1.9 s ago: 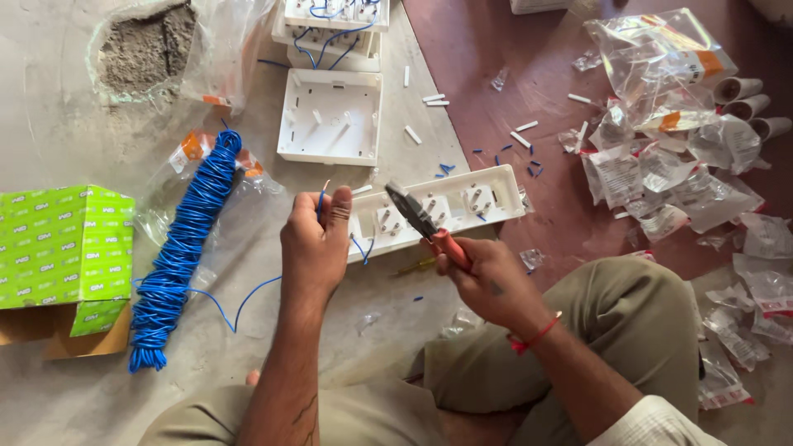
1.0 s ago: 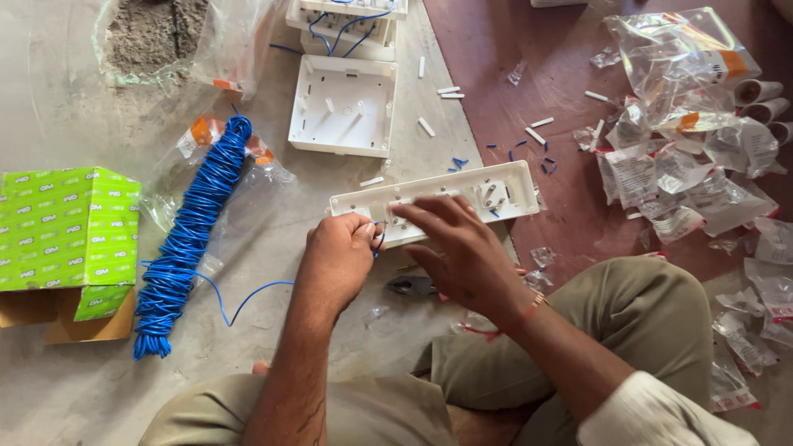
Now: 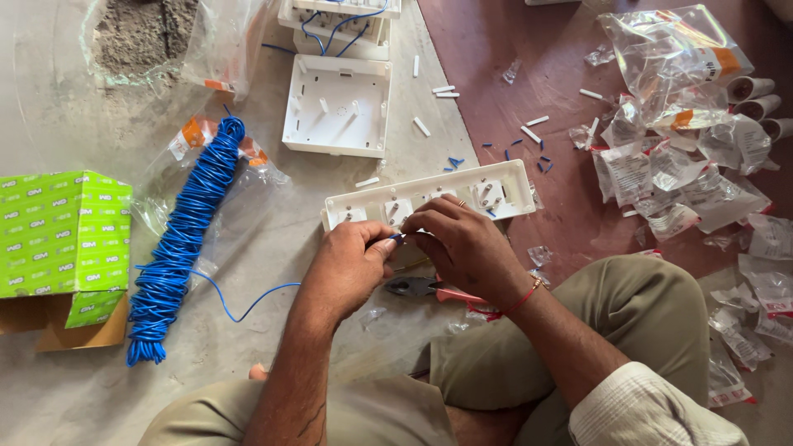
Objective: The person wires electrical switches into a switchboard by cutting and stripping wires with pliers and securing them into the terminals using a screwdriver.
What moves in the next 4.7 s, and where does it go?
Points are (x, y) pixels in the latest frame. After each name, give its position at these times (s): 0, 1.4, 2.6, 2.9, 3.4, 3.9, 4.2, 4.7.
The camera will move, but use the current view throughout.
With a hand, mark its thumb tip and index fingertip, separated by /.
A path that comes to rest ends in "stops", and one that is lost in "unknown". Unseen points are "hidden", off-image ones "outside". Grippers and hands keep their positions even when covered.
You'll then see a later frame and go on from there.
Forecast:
long blue wire: (266, 292) (277, 274) (280, 270) (275, 272) (271, 270) (272, 275) (271, 272) (268, 277)
left hand: (394, 242)/(399, 242) (397, 225)/(403, 219) (407, 226)/(413, 220) (398, 220)/(403, 214) (401, 225)/(407, 218) (396, 219)/(402, 215) (399, 226)/(404, 222) (393, 221)/(400, 219)
right hand: (415, 239)/(410, 228) (437, 225)/(424, 208) (426, 227)/(423, 238) (423, 227)/(422, 207) (417, 225)/(420, 226) (414, 230)/(409, 218) (419, 223)/(414, 230) (412, 230)/(411, 222)

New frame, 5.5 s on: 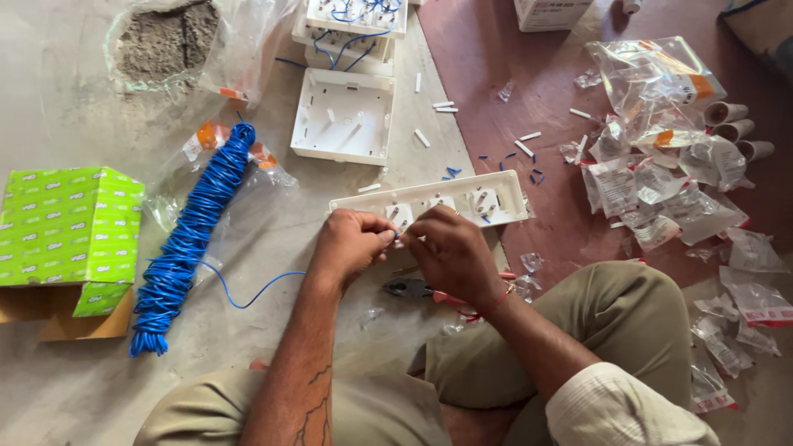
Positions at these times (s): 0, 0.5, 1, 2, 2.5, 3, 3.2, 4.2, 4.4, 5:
yellow screwdriver: hidden hidden (428, 221) (424, 217) (417, 218) (411, 220) (407, 221) (437, 201) (464, 189) (442, 210)
long white switchboard panel: (429, 208) (429, 208) (429, 208) (417, 212) stops
left hand: (392, 234)/(398, 235) (378, 221)/(377, 225) (375, 224)/(368, 210) (388, 229)/(390, 217) (389, 229)/(391, 218) (390, 227)/(391, 218) (389, 228)/(391, 218) (393, 228)/(392, 216) (393, 225)/(389, 222) (379, 225)/(379, 226)
right hand: (405, 241)/(412, 236) (432, 274)/(428, 262) (431, 238)/(430, 226) (412, 217)/(429, 175) (405, 218)/(417, 182) (401, 221)/(408, 187) (397, 222)/(399, 192) (433, 206)/(440, 163) (460, 173)/(480, 144) (430, 216)/(436, 201)

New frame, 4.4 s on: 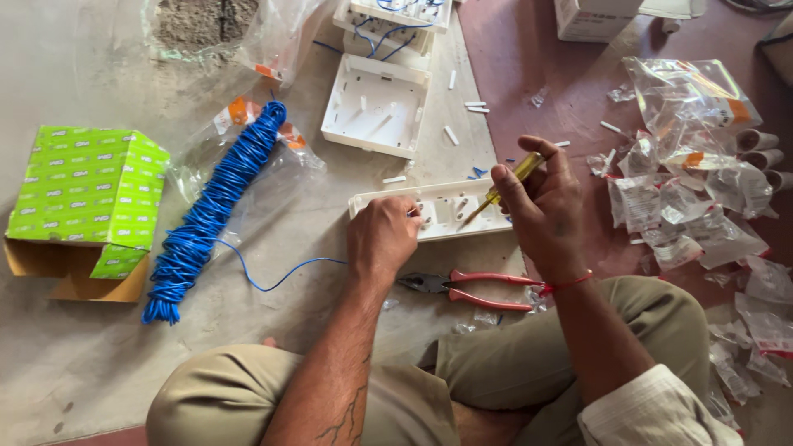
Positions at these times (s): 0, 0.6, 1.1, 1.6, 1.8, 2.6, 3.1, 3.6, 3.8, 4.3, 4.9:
yellow screwdriver: (502, 187) (475, 207) (471, 195) (462, 202) (455, 205) (443, 222) (446, 217) (438, 225) (438, 214) stops
left hand: (421, 219)/(417, 215) (407, 217)/(407, 218) (428, 230)/(424, 211) (429, 225)/(427, 215) (428, 222)/(427, 215) (426, 224)/(430, 214) (427, 225)/(425, 192) (401, 256)/(389, 232) (410, 247)/(401, 237) (415, 236)/(415, 242) (411, 240)/(415, 246)
right hand: (499, 171)/(519, 144) (462, 212)/(467, 198) (466, 195)/(479, 171) (455, 204)/(459, 177) (448, 208)/(454, 184) (459, 208)/(455, 185) (458, 225)/(451, 215) (432, 226)/(428, 219) (435, 232)/(432, 210) (431, 226)/(429, 221) (430, 226)/(430, 219)

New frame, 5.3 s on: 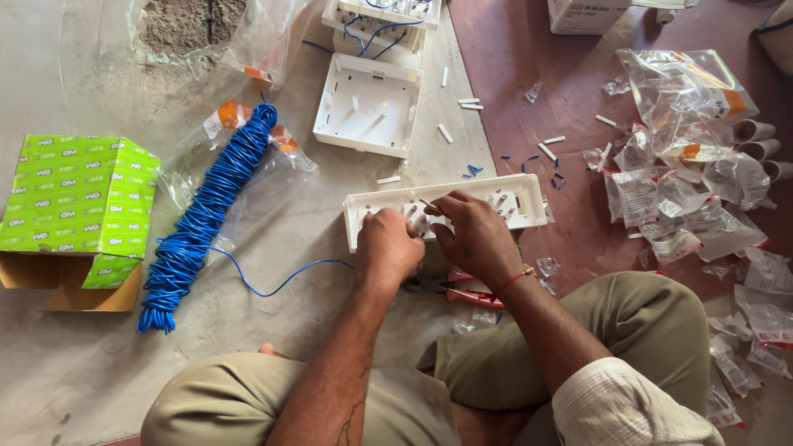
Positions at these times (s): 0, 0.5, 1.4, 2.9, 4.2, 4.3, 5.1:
yellow screwdriver: (436, 209) (438, 211) (437, 211) (437, 214) (443, 215) (443, 212) (464, 215)
left hand: (415, 240)/(415, 242) (422, 239)/(413, 238) (426, 234)/(417, 236) (429, 230)/(414, 216) (430, 225)/(430, 212) (433, 224)/(430, 211) (434, 216)/(422, 187)
right hand: (436, 229)/(432, 209) (440, 233)/(432, 217) (436, 232)/(430, 217) (439, 230)/(434, 218) (438, 223)/(436, 217) (439, 224)/(437, 217) (457, 228)/(455, 207)

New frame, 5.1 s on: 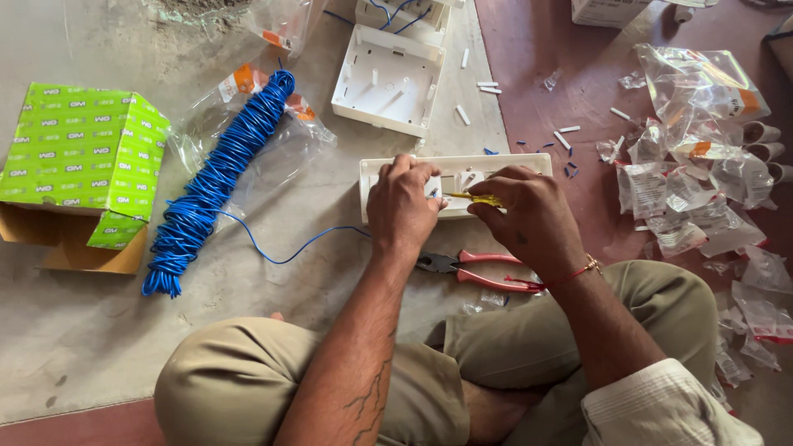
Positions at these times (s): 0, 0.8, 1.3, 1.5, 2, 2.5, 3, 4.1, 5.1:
yellow screwdriver: (481, 198) (464, 191) (464, 193) (464, 194) (452, 192) hidden hidden (476, 228) (487, 223)
long white switchboard panel: (456, 188) (455, 187) (457, 187) (459, 187) (461, 186) (463, 186) (461, 183) (464, 187) (464, 166)
long white switchboard back box: hidden hidden hidden hidden hidden hidden (459, 211) (460, 217) (476, 212)
long blue wire: (306, 243) (309, 247) (312, 248) (312, 248) (313, 248) (315, 246) (314, 245) (317, 263) (319, 264)
left hand: (444, 202)/(435, 172) (448, 200)/(439, 186) (449, 199)/(442, 190) (451, 199)/(443, 191) (446, 190)/(444, 187) (440, 181)/(442, 181) (440, 179)/(443, 182) (447, 198)/(427, 172) (458, 207)/(432, 173)
right hand: (472, 211)/(472, 190) (462, 205)/(454, 191) (463, 205)/(453, 191) (465, 205)/(452, 194) (451, 201)/(460, 187) (462, 191)/(465, 188) (453, 197)/(465, 191) (464, 235)/(480, 222) (474, 229)/(484, 211)

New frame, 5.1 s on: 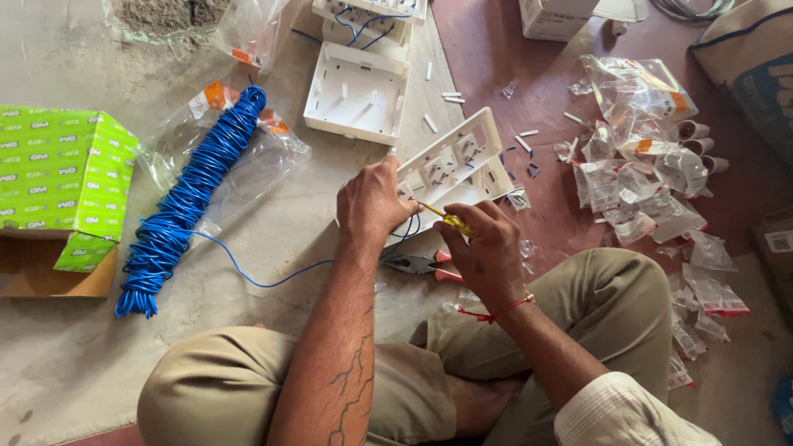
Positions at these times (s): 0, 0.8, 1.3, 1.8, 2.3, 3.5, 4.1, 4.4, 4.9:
yellow screwdriver: (450, 221) (445, 225) (445, 229) (444, 230) stops
left hand: (422, 210)/(395, 179) (419, 214)/(403, 177) (405, 207)/(412, 183) (410, 211)/(409, 184) stops
right hand: (439, 227)/(446, 209) (435, 230)/(442, 217) (436, 235)/(440, 221) stops

